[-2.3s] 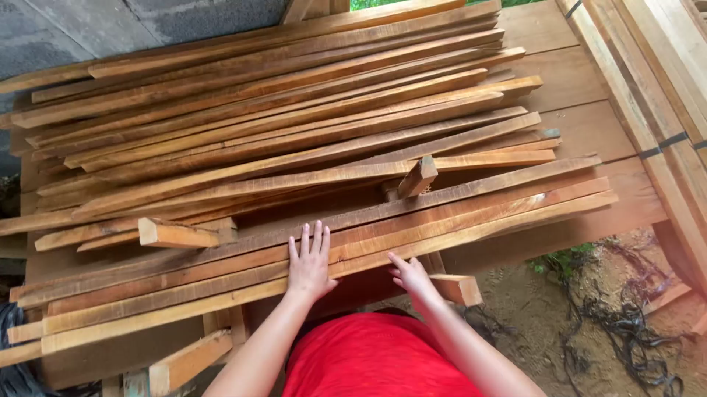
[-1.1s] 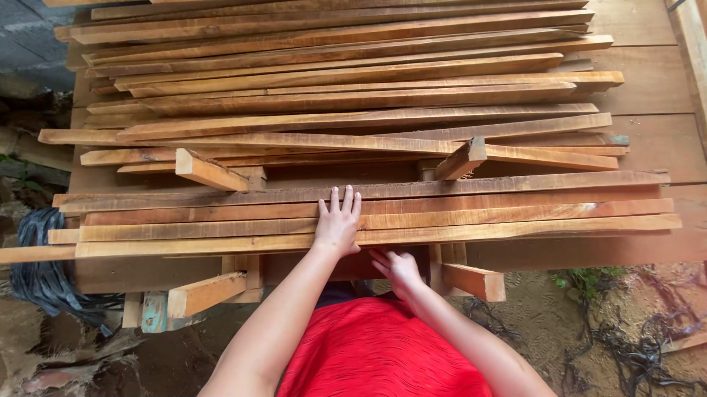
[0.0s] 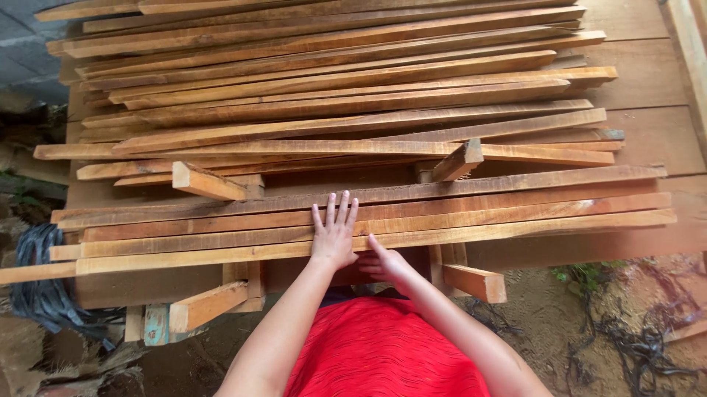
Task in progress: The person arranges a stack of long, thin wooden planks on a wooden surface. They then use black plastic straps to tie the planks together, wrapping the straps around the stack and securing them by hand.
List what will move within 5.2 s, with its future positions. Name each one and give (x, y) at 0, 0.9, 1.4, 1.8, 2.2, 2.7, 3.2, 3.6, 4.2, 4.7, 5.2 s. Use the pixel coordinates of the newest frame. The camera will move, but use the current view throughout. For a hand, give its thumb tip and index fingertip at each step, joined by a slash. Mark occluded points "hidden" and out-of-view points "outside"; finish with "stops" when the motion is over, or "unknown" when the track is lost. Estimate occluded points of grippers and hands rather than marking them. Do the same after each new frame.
stack of long thin wooden planks: (362, 223) (350, 234) (356, 233) (353, 237) (343, 232) (341, 234) (342, 233) (341, 234) (346, 233) (345, 228) (345, 236)
shorter light wooden plank: hidden hidden hidden (376, 210) (377, 206) (373, 200) (356, 197) (357, 208) (359, 200) hidden hidden
left hand: (355, 256)/(354, 199) (328, 192)/(322, 207) (328, 201)/(323, 210) (326, 205)/(323, 215) (326, 204)/(322, 213) (325, 205)/(322, 214) (325, 206)/(322, 214) (324, 205)/(322, 211) (326, 204)/(321, 212) (323, 195)/(317, 207) (322, 201)/(316, 218)
right hand: (372, 238)/(363, 253) (345, 202)/(380, 209) (346, 204)/(376, 210) (354, 211)/(367, 212) (352, 204)/(363, 208) (337, 197)/(345, 199) (323, 197)/(329, 197) (327, 208)/(331, 205) (315, 192)/(324, 205) (344, 192)/(369, 206) (342, 200)/(366, 211)

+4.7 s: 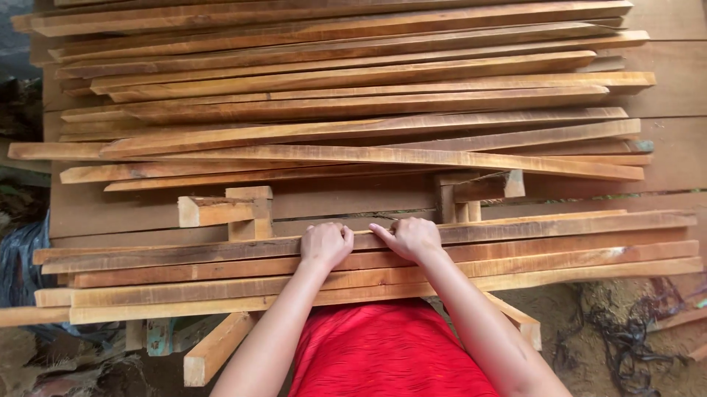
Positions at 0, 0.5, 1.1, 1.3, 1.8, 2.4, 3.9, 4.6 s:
left hand: (345, 227)/(338, 237) (343, 232)/(335, 247) (338, 234)/(327, 246) (345, 236)/(339, 244) (353, 248)/(341, 232) (366, 276)/(338, 245) (360, 267)/(345, 241) (363, 270)/(345, 241)
right hand: (370, 228)/(395, 239) (369, 237)/(391, 242) (364, 226)/(395, 239) (369, 229)/(385, 227) (372, 246)/(386, 233) (375, 260)/(378, 238) (366, 261)/(373, 244) (354, 235)/(384, 243)

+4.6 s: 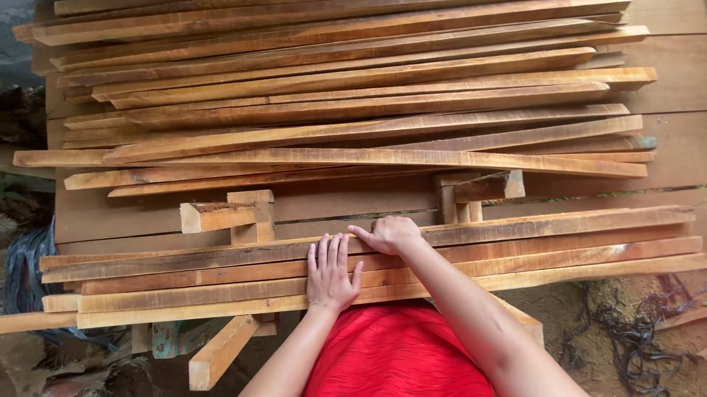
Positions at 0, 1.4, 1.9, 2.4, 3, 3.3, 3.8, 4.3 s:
stack of long thin wooden planks: (373, 266) (350, 269) (306, 268) (264, 264) (247, 265) (247, 263) (239, 268) (378, 265)
left hand: (360, 264)/(341, 235) (367, 301)/(353, 251) (273, 347)/(269, 340) (145, 294)/(161, 295) (148, 293)/(170, 285) (154, 287)/(182, 275) (139, 285)/(102, 312) (374, 264)/(368, 232)
right hand: (350, 229)/(381, 237) (349, 241)/(377, 238) (260, 267)/(253, 236) (141, 272)/(173, 238) (139, 263)/(186, 236) (139, 262)/(185, 236) (138, 255)/(146, 231) (417, 294)/(409, 295)

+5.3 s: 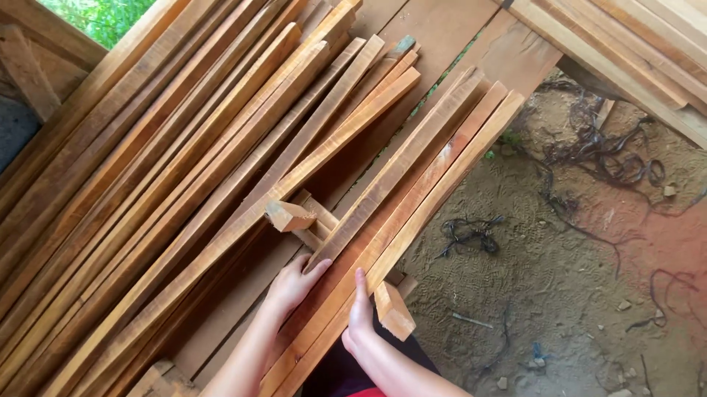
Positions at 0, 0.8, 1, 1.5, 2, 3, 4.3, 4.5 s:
stack of long thin wooden planks: (315, 311) (313, 312) (321, 312) (325, 308) (327, 308) (312, 346) outside outside
left hand: (328, 262)/(311, 256) (328, 267)/(309, 261) (327, 266)/(325, 266) (325, 268)/(308, 266) (326, 266)/(308, 262) (320, 368)/(327, 350) outside outside
right hand: (361, 270)/(352, 277) (368, 275)/(358, 275) (375, 284)/(359, 278) (375, 281)/(355, 280) (376, 277)/(355, 276) (267, 370)/(292, 320) outside outside

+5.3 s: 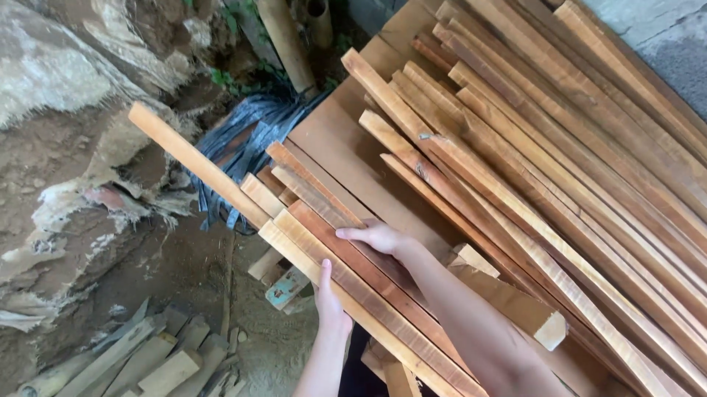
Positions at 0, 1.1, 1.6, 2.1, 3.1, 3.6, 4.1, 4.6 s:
stack of long thin wooden planks: (453, 362) outside outside outside outside outside outside outside
left hand: (326, 264)/(328, 257) outside outside (452, 389)/(429, 373) outside outside outside outside
right hand: (340, 236)/(354, 228) outside outside outside outside outside outside outside

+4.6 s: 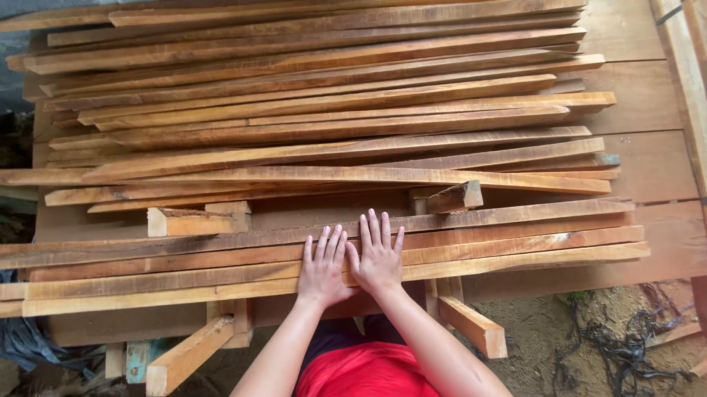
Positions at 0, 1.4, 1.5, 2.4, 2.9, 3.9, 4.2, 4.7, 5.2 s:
stack of long thin wooden planks: (331, 258) (324, 245) (317, 247) (318, 260) (319, 262) (323, 264) (317, 265) (328, 254) (328, 254)
left hand: (355, 284)/(341, 231) (500, 269)/(494, 227) (528, 272)/(522, 219) (574, 253)/(558, 207) (563, 217)/(553, 200) (570, 218)/(554, 202) (568, 218)/(552, 201) (564, 216)/(543, 197) (408, 269)/(382, 235)
right hand: (348, 244)/(365, 215) (632, 235)/(635, 227) (630, 228)/(626, 224) (595, 205)/(560, 204) (583, 207)/(554, 205) (602, 201)/(569, 198) (588, 213)/(559, 209) (624, 203)/(619, 193) (454, 275)/(464, 229)

